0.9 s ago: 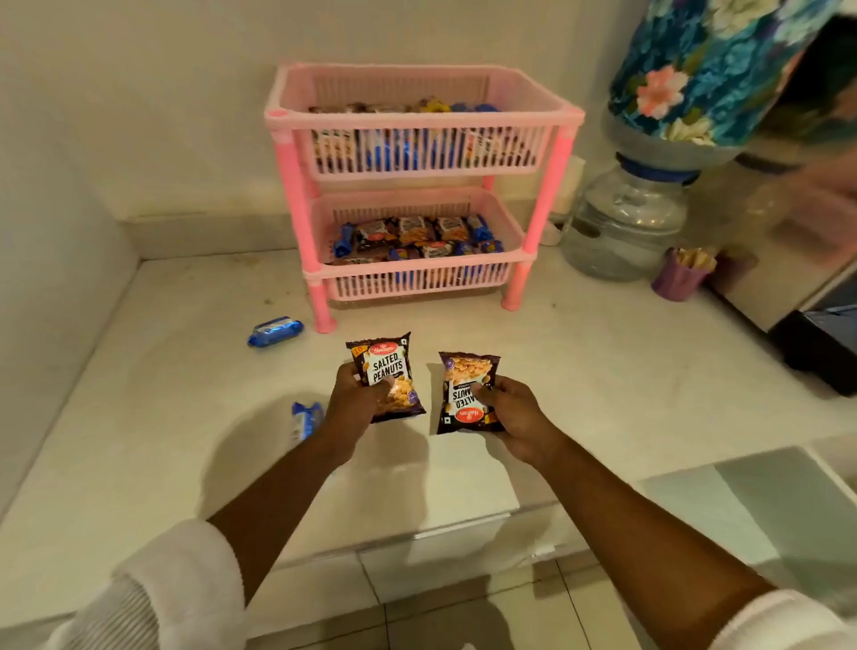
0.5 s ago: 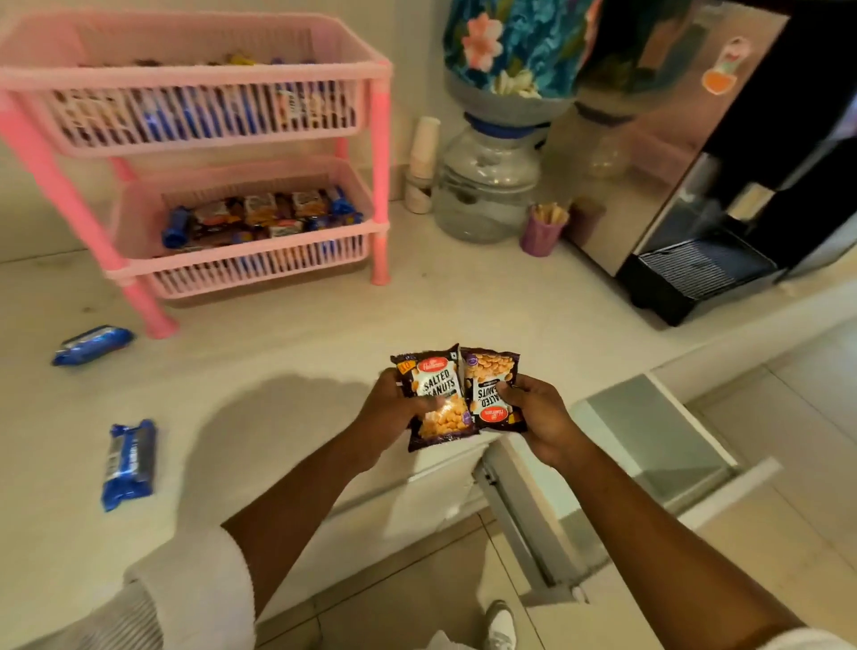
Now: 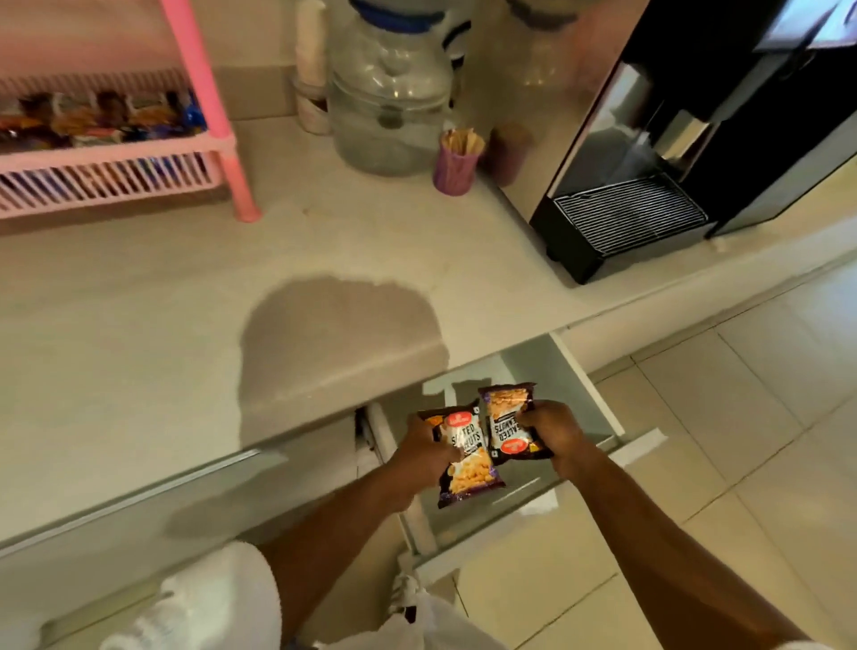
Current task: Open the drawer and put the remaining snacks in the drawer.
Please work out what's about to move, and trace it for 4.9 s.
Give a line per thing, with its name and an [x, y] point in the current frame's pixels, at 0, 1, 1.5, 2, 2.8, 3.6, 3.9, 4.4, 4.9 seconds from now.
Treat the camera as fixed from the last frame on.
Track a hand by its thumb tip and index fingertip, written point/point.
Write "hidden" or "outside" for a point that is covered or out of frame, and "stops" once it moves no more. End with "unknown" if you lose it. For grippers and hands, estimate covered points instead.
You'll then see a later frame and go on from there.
salted peanuts packet: [463, 453] [421, 464] [418, 471] [429, 481] stops
salted peanuts packet: [512, 422] [483, 467] [477, 462] [478, 459] [485, 462] stops
left hand: [460, 456]/[437, 425] [448, 481]/[421, 452] [444, 492]/[423, 458] [446, 469]/[445, 456] [161, 364]/[187, 343] outside outside outside outside
right hand: [516, 424]/[513, 421] [497, 449]/[500, 436] [484, 465]/[483, 438] [493, 461]/[486, 451] [271, 342]/[272, 340] outside outside outside outside

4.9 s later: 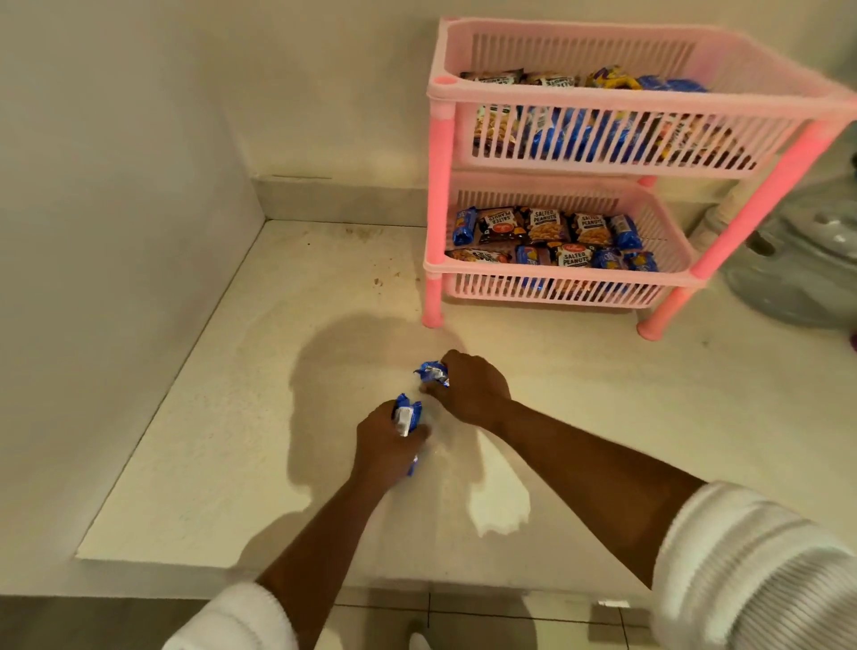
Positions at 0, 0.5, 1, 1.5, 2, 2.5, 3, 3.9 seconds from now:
blue biscuit packet: [407, 429] [622, 511] outside outside outside outside outside outside
blue biscuit packet: [434, 373] [670, 470] outside outside outside outside outside outside
left hand: [428, 429]/[413, 425] [633, 499]/[610, 477] outside outside outside outside outside outside
right hand: [422, 382]/[445, 370] [644, 473]/[666, 463] outside outside outside outside outside outside

